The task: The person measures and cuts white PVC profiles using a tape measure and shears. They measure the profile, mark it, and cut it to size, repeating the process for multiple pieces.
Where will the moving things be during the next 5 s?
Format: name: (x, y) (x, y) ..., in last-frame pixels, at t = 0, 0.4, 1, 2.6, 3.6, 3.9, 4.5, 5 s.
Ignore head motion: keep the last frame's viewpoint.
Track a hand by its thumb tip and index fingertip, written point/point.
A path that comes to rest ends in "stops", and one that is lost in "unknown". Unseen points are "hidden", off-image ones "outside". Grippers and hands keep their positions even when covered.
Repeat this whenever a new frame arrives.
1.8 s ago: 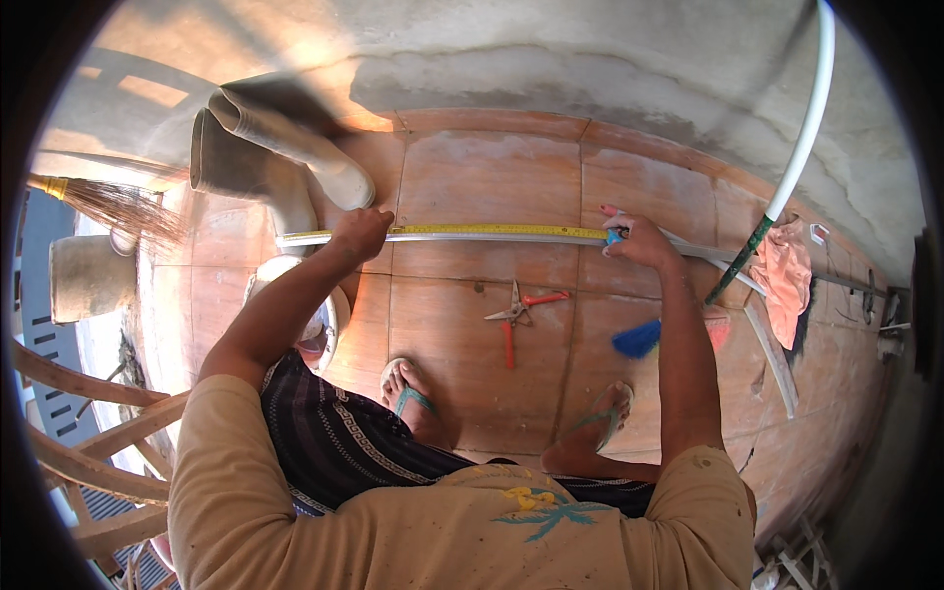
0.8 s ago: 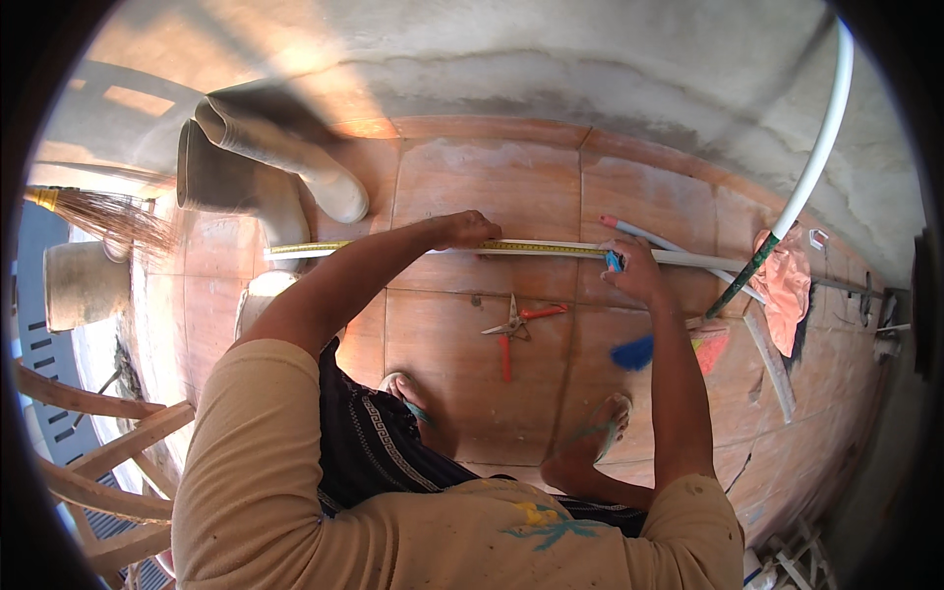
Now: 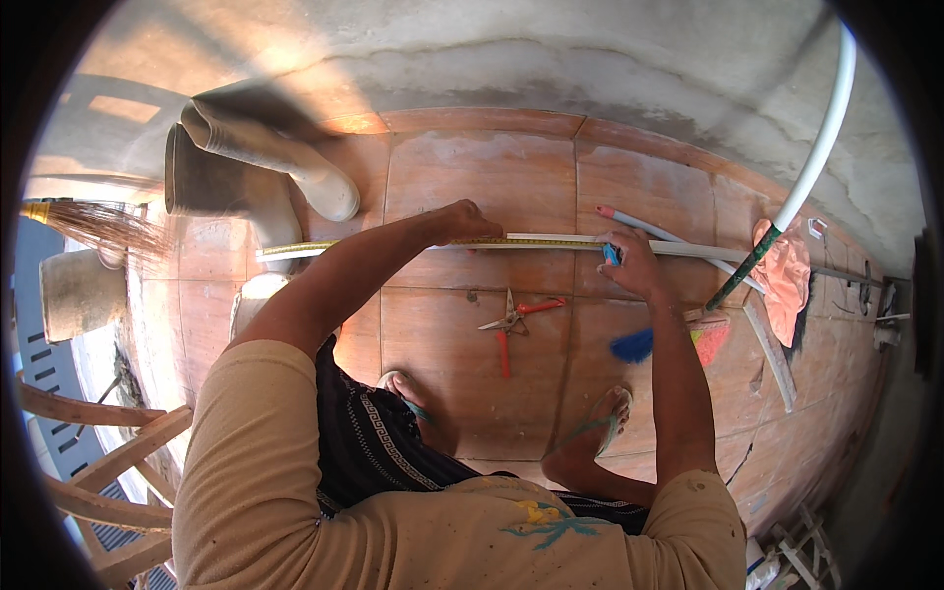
long white PVC profile: (553, 242) (549, 240) (554, 232) (582, 217) (575, 218) stops
blue tape measure: (611, 254) (602, 283) (532, 329) (599, 323) stops
red-handled shears: (512, 319) (512, 319) (512, 319) (516, 268) (508, 257) stops
left hand: (502, 240)/(487, 244) (505, 234)/(485, 240) (505, 221)/(499, 231) (503, 215)/(492, 209) (488, 223)/(491, 209) (488, 220)/(491, 210) (476, 223)/(471, 208) (477, 229)/(475, 210)
right hand: (605, 271)/(603, 241) (593, 306)/(591, 278) (518, 342)/(525, 328) (499, 269)/(502, 278) (493, 267)/(495, 268) (495, 272)/(497, 259) stops

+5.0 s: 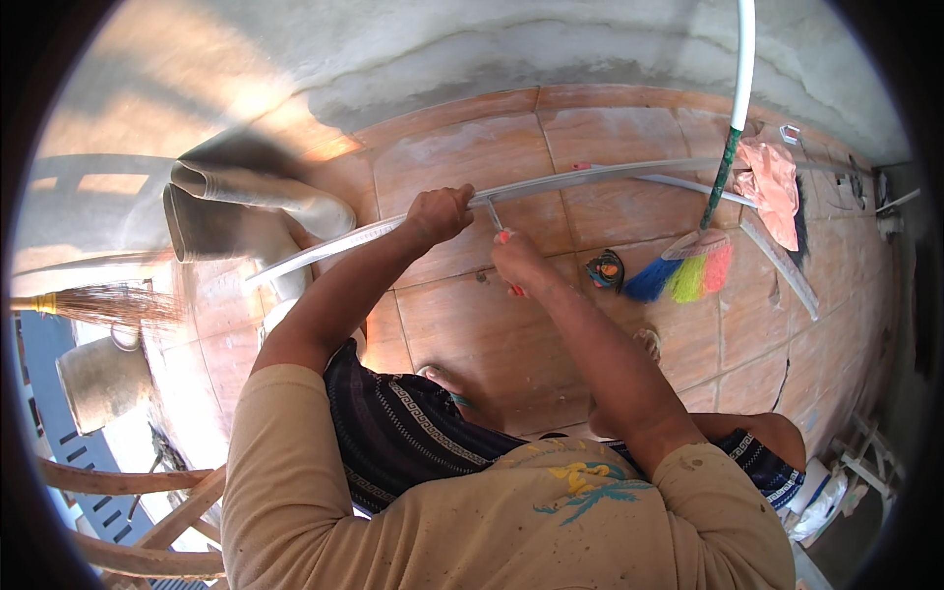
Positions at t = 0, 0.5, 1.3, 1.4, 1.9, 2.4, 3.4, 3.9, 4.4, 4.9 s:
red-handled shears: (501, 233) (502, 239) (506, 241) (508, 244) (504, 250) (504, 245) (503, 247) (504, 247) (500, 259) (502, 245)
left hand: (468, 215)/(461, 199) (467, 216)/(459, 200) (469, 215)/(462, 200) (471, 214)/(464, 197) (471, 209)/(462, 196) (474, 214)/(463, 202) (474, 216)/(462, 206) (475, 214)/(462, 211) (476, 209)/(457, 211) (475, 222)/(460, 223)
right hand: (497, 253)/(495, 244) (494, 252)/(497, 246) (499, 255)/(505, 247) (500, 256)/(506, 248) (502, 263)/(512, 256) (493, 253)/(504, 253) (494, 256)/(502, 254) (490, 253)/(501, 251) (488, 270)/(499, 259) (489, 254)/(499, 245)

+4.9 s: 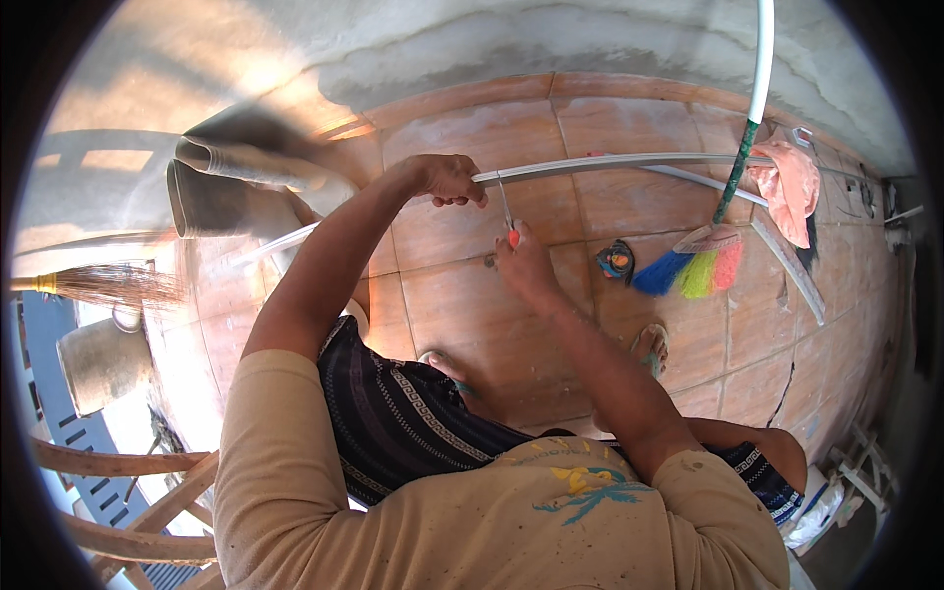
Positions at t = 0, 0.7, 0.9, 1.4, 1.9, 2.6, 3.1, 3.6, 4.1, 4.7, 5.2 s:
long white PVC profile: (556, 167) (555, 169) (555, 168) (555, 171) (555, 173) (551, 173) (550, 176) (555, 165) (561, 168) (581, 169) (548, 121)
red-handled shears: (512, 230) (508, 228) (509, 226) (510, 230) (507, 232) (510, 235) (511, 239) (519, 251) (507, 252) (598, 284) (628, 191)
left hand: (485, 205)/(469, 205) (486, 203)/(470, 204) (487, 202)/(471, 205) (488, 206)/(469, 210) (488, 207)/(467, 213) (490, 208)/(469, 213) (489, 210)/(468, 214) (492, 198)/(473, 197) (490, 195)/(476, 185) (488, 192)/(482, 176) (439, 142)/(452, 119)
right hand: (498, 238)/(509, 230) (496, 235)/(507, 227) (496, 237)/(507, 227) (498, 248)/(503, 234) (495, 251)/(499, 238) (500, 251)/(508, 238) (502, 248)/(508, 238) (502, 258)/(510, 234) (502, 271)/(491, 259) (606, 323)/(584, 296) (619, 227)/(598, 206)

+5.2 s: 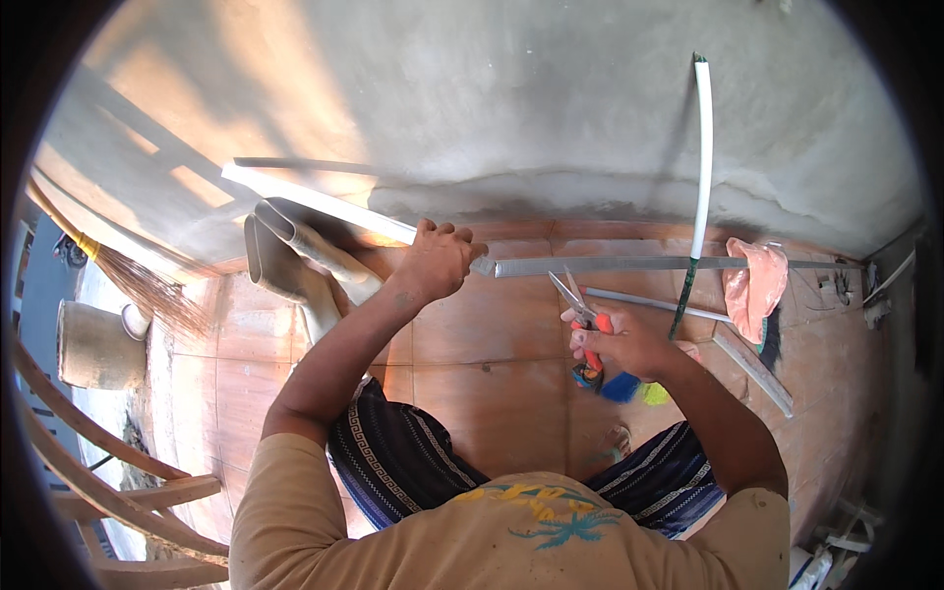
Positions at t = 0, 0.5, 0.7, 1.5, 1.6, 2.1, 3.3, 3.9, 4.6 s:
long white PVC profile: (543, 265) (529, 278) (511, 292) (511, 294) (513, 296) (516, 301) (513, 304) (508, 298) (507, 308)
red-handled shears: (587, 317) (548, 331) (561, 306) (560, 303) (555, 290) (537, 284) (538, 287) (530, 284) (533, 292)
left hand: (467, 272)/(478, 256) (457, 290)/(471, 272) (451, 299)/(469, 282) (451, 291)/(469, 282) (452, 294)/(468, 286) (450, 294)/(472, 288) (451, 296)/(474, 288) (418, 284)/(438, 278) (421, 286)/(440, 283)
right hand: (578, 340)/(568, 327) (554, 354)/(550, 343) (561, 330)/(552, 322) (562, 323)/(565, 323) (561, 314)/(573, 313) (550, 299)/(569, 294) (546, 305)/(559, 307) (538, 302)/(564, 298) (539, 312)/(557, 309)

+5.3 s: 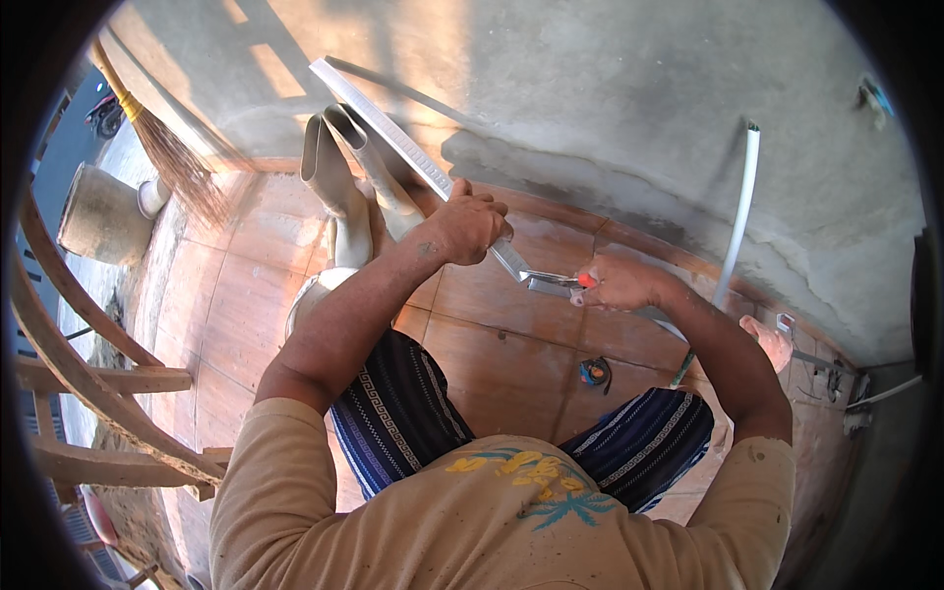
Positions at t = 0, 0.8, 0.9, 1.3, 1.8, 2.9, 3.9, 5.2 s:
red-handled shears: (577, 282) (560, 281) (560, 282) (554, 283) (554, 274) (534, 274) (604, 292) (491, 303)
left hand: (478, 241)/(493, 245) (477, 241)/(492, 247) (477, 242)/(492, 247) (475, 243)/(488, 248) (476, 246)/(493, 245) (483, 265)/(501, 260) (493, 273)/(506, 254) (484, 266)/(481, 245)
right hand: (574, 301)/(596, 303) (557, 301)/(584, 301) (556, 303)/(582, 302) (551, 302)/(575, 303) (557, 292)/(580, 297) (562, 282)/(577, 280) (571, 314)/(573, 300) (479, 298)/(474, 307)

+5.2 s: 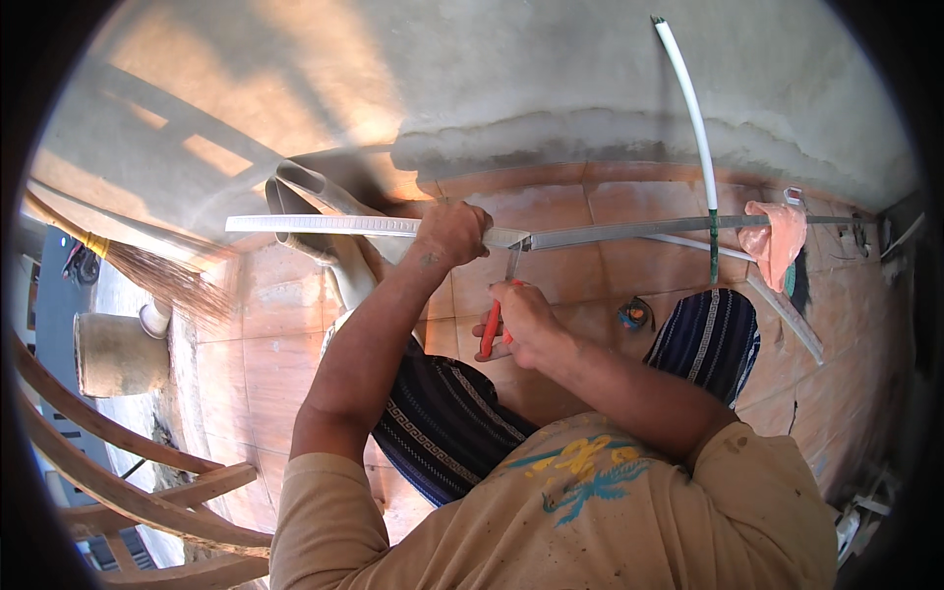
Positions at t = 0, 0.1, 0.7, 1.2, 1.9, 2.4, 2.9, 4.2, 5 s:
long white PVC profile: (561, 237) (562, 239) (559, 242) (562, 241) (563, 240) (562, 246) (564, 252) stops
red-handled shears: (506, 286) (507, 286) (493, 292) (390, 326) (471, 300) (481, 287) (488, 283) stops
left hand: (486, 254)/(475, 235) (487, 256)/(476, 237) (485, 267)/(475, 244) (486, 265)/(475, 245) (485, 263)/(474, 244) (486, 268)/(480, 247) (486, 275)/(489, 257) (499, 257)/(494, 259) (499, 254)/(491, 260)
right hand: (491, 286)/(491, 296) (493, 292)/(489, 299) (470, 300)/(469, 301) (374, 370)/(370, 396) (435, 313)/(432, 319) (464, 277)/(457, 284) (467, 276)/(464, 280) (469, 267)/(463, 278) (470, 266)/(463, 278)

